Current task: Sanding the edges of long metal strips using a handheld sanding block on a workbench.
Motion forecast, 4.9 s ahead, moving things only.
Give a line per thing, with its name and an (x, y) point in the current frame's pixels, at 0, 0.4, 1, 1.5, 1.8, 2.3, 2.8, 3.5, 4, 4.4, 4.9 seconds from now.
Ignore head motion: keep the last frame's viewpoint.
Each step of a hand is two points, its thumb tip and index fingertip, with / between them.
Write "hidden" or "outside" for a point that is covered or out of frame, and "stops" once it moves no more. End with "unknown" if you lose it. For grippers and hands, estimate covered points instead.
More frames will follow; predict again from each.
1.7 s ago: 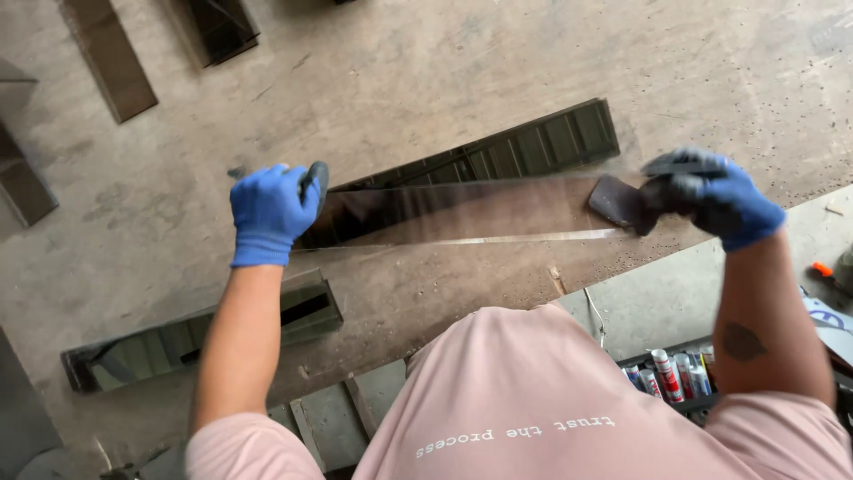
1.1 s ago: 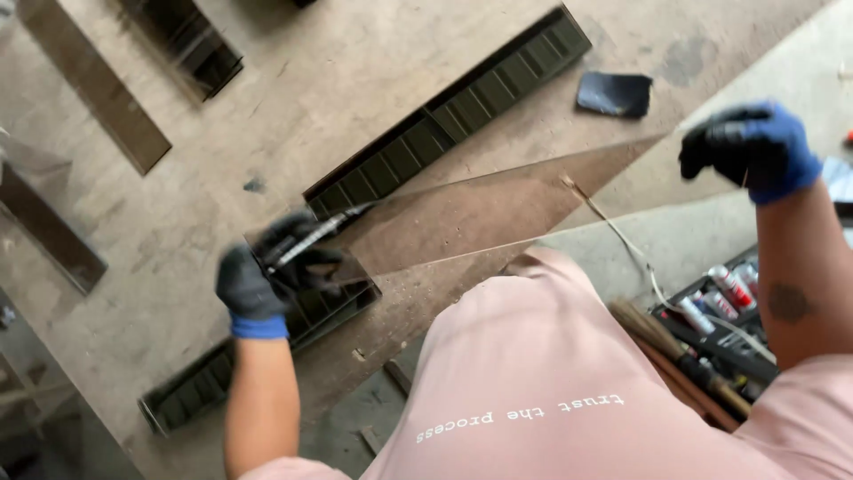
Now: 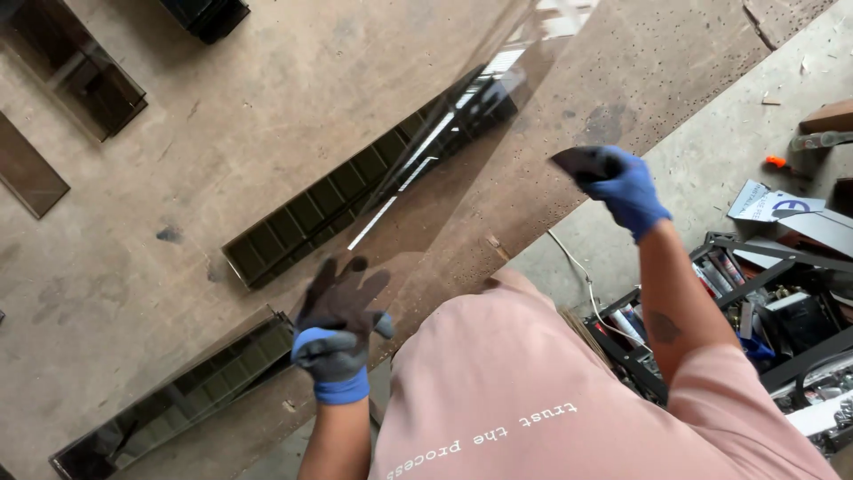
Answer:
long tinted glass strip: (460, 153) (447, 231) (349, 286) (391, 253) (406, 243) (432, 222) (439, 213) (434, 224) (431, 238) (435, 231) (444, 236)
dark sanding pad: (581, 163) (382, 244) (354, 254) (315, 296) (404, 217) (521, 133) (566, 106) (605, 81) (650, 58) (584, 111) (624, 99)
left hand: (354, 350)/(332, 257) (343, 360)/(320, 291) (290, 363)/(287, 334) (321, 321)/(324, 323) (312, 331)/(330, 325) (311, 327)/(324, 295) (298, 312)/(295, 314) (285, 313)/(278, 333) (280, 328)/(274, 338) (284, 319)/(287, 320) (291, 336)/(310, 328)
right hand: (571, 190)/(581, 163) (413, 247)/(371, 237) (399, 277)/(343, 242) (349, 311)/(306, 300) (445, 238)/(399, 213) (559, 150)/(514, 121) (599, 132)/(559, 95) (617, 90)/(612, 61) (663, 72)/(662, 44) (613, 124)/(573, 110) (657, 130)/(627, 87)

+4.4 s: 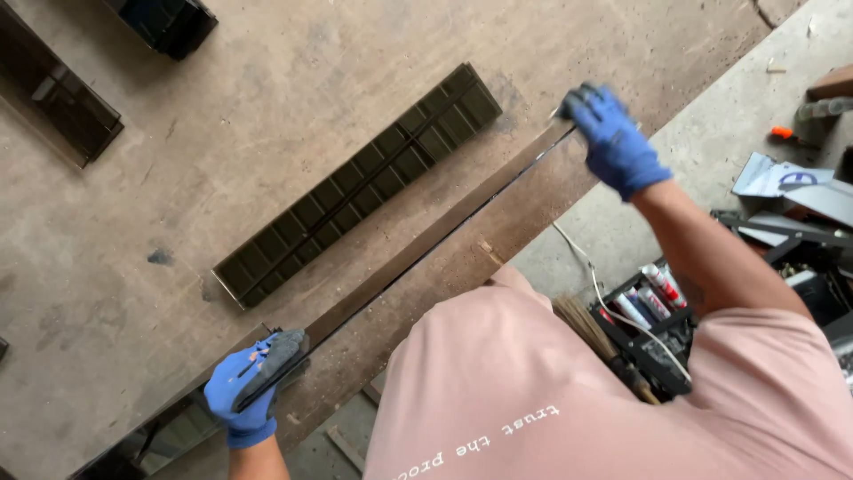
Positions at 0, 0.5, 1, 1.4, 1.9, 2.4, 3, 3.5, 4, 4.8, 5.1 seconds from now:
long tinted glass strip: (424, 243) (431, 251) (438, 252) (427, 260) (380, 316) (331, 331) (325, 332) (311, 334) (350, 296) (402, 221) (399, 210)
dark sanding pad: (570, 109) (612, 93) (565, 136) (403, 281) (393, 299) (280, 372) (285, 354) (208, 386) (257, 349) (466, 143) (532, 84)
left hand: (275, 346)/(278, 345) (280, 368)/(300, 356) (285, 385)/(300, 368) (289, 360)/(304, 353) (269, 392)/(276, 364) (271, 393)/(256, 335) (270, 363)/(243, 325) (264, 374)/(259, 365) (271, 341)/(260, 353) (278, 341)/(250, 363) (261, 331)/(259, 321)
right hand: (602, 121)/(559, 108) (649, 122)/(616, 80) (600, 152)/(558, 147) (436, 316)/(397, 290) (432, 336)/(381, 300) (313, 402)/(271, 385) (316, 377)/(272, 356) (230, 417)/(209, 407) (314, 367)/(248, 372) (505, 170)/(455, 145) (564, 120)/(523, 82)

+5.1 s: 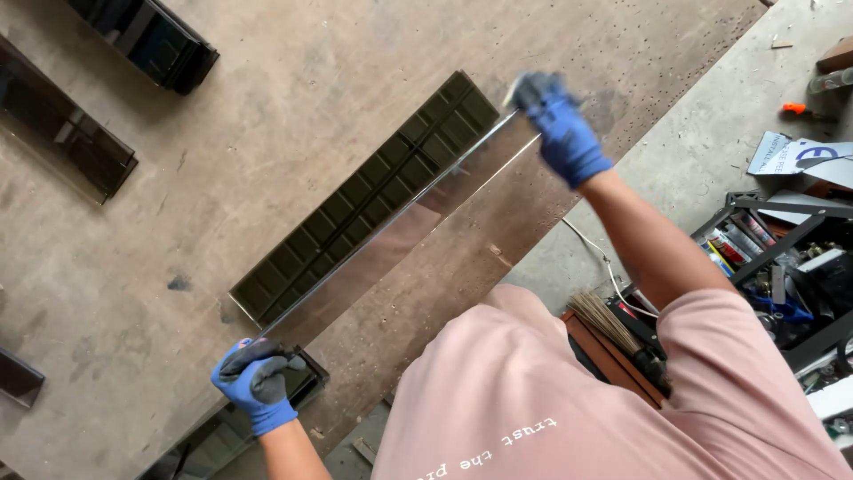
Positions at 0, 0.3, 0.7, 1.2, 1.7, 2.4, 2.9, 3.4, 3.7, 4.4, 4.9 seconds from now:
long tinted glass strip: (403, 227) (411, 232) (400, 249) (403, 251) (490, 249) (472, 267) (438, 281) (435, 263) (393, 325) (422, 270) (426, 277)
dark sanding pad: (522, 92) (571, 64) (556, 137) (425, 297) (492, 274) (490, 272) (379, 307) (329, 340) (349, 310) (316, 341) (357, 300)
left hand: (277, 357)/(274, 347) (286, 365)/(278, 370) (280, 391)/(284, 376) (307, 402)/(312, 394) (373, 338)/(388, 347) (382, 366)/(390, 362) (384, 367)/(381, 334) (369, 364)/(368, 369) (336, 409)/(342, 408) (361, 364)/(361, 344) (349, 356)/(354, 357)
right hand: (558, 124)/(513, 91) (593, 95)/(558, 57) (589, 151)/(556, 105) (445, 297)/(394, 270) (505, 278)/(482, 247) (497, 279)/(484, 241) (434, 326)/(409, 307) (363, 371)/(329, 357) (384, 330)/(335, 306) (355, 355)/(308, 352) (395, 321)/(346, 300)

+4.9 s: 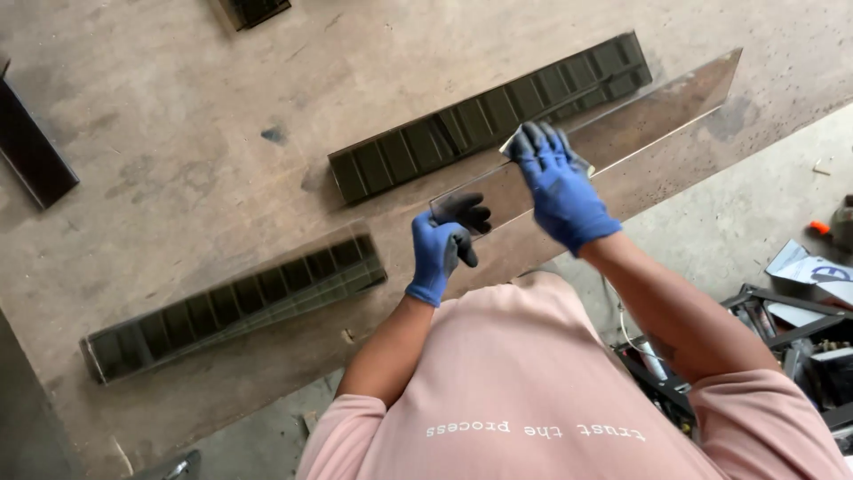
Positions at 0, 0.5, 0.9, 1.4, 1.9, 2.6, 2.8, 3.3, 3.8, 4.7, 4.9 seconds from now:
long tinted glass strip: (597, 144) (618, 118) (594, 126) (549, 153) (543, 166) (553, 172) (565, 168) (598, 164) (637, 147) (629, 157) (625, 157)
dark sanding pad: (520, 144) (546, 130) (618, 82) (715, 33) (753, 25) (770, 14) outside (763, 52) (695, 101) (532, 214) (483, 236)
left hand: (465, 215)/(473, 216) (476, 201)/(488, 230) (460, 201)/(484, 226) (383, 219)/(418, 247) (373, 225)/(413, 223) (410, 249)/(402, 239) (439, 250)/(420, 238) (467, 223)/(469, 264) (488, 208)/(495, 249) (476, 227)/(477, 202) (483, 224)/(478, 196)
right hand: (542, 182)/(515, 135) (562, 162)/(537, 137) (641, 110)/(614, 84) (738, 51)/(697, 25) (783, 48)/(738, 22) (802, 65)/(772, 5) (838, 41)/outside (795, 72)/(758, 40) (691, 126)/(680, 96) (558, 238)/(527, 207) (518, 262)/(482, 242)

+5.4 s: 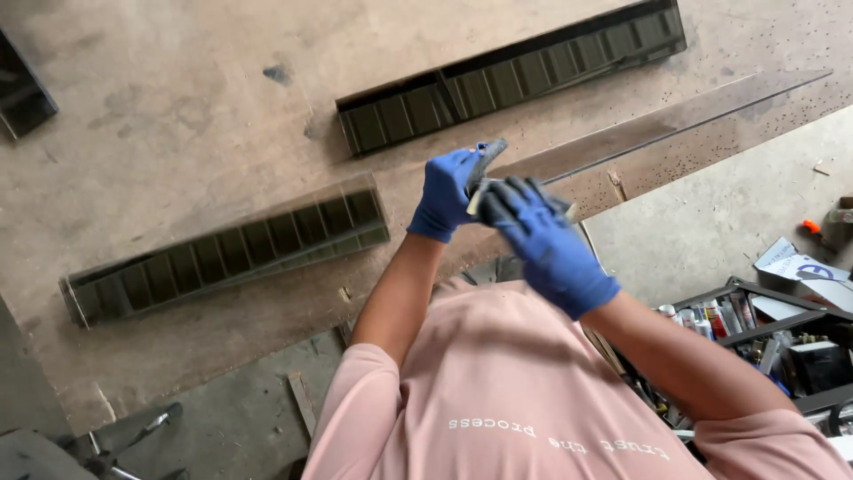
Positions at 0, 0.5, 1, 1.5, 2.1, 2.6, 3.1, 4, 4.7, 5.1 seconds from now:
long tinted glass strip: (650, 128) (659, 120) (659, 100) (656, 107) (703, 94) (688, 103) (627, 114) (634, 121) (617, 131) (639, 113)
dark sanding pad: (490, 199) (487, 193) (549, 122) (507, 158) (564, 157) (741, 96) (810, 50) outside (791, 89) (700, 186)
left hand: (500, 183)/(494, 158) (509, 176)/(503, 161) (491, 164)/(487, 174) (494, 159)/(493, 163) (518, 160)/(532, 155) (548, 147)/(546, 140) (504, 148)/(509, 145) (526, 148)/(515, 155) (502, 199)/(501, 200) (500, 200)/(505, 215)
right hand: (533, 245)/(485, 200) (521, 239)/(478, 199) (570, 140)/(533, 119) (549, 194)/(503, 150) (582, 173)/(564, 145) (754, 102)/(740, 95) (824, 60)/(812, 43) outside (798, 125)/(799, 76) (722, 199)/(682, 163)

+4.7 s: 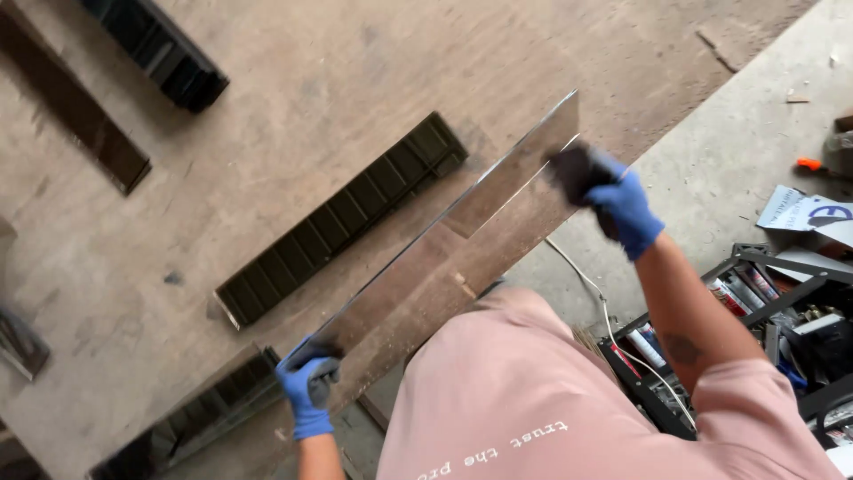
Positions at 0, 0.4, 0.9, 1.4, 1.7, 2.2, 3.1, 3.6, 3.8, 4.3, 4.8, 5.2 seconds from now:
long tinted glass strip: (440, 247) (441, 236) (408, 285) (401, 295) (389, 274) (365, 272) (418, 226) (446, 216) (437, 223) (285, 350) (187, 429) (179, 428)
dark sanding pad: (570, 172) (485, 313) (426, 342) (415, 352) (469, 338) (313, 305) (501, 60) (545, 62) (541, 74) (415, 245) (277, 368) (261, 373)
left hand: (338, 358)/(335, 361) (337, 360)/(347, 369) (308, 401)/(304, 346) (338, 378)/(353, 368) (333, 375)/(340, 324) (305, 384)/(305, 385) (338, 374)/(337, 352) (358, 374)/(357, 350) (345, 367)/(351, 367) (161, 449)/(158, 451) outside (79, 473)/outside
right hand: (589, 204)/(574, 157) (506, 323)/(466, 295) (426, 324)/(401, 297) (431, 346)/(422, 290) (460, 362)/(480, 301) (328, 321)/(303, 299) (538, 82)/(486, 50) (555, 23)/(547, 12) (522, 49)/(528, 52) (400, 220)/(406, 225) (244, 361)/(270, 352) (234, 372)/(262, 360)

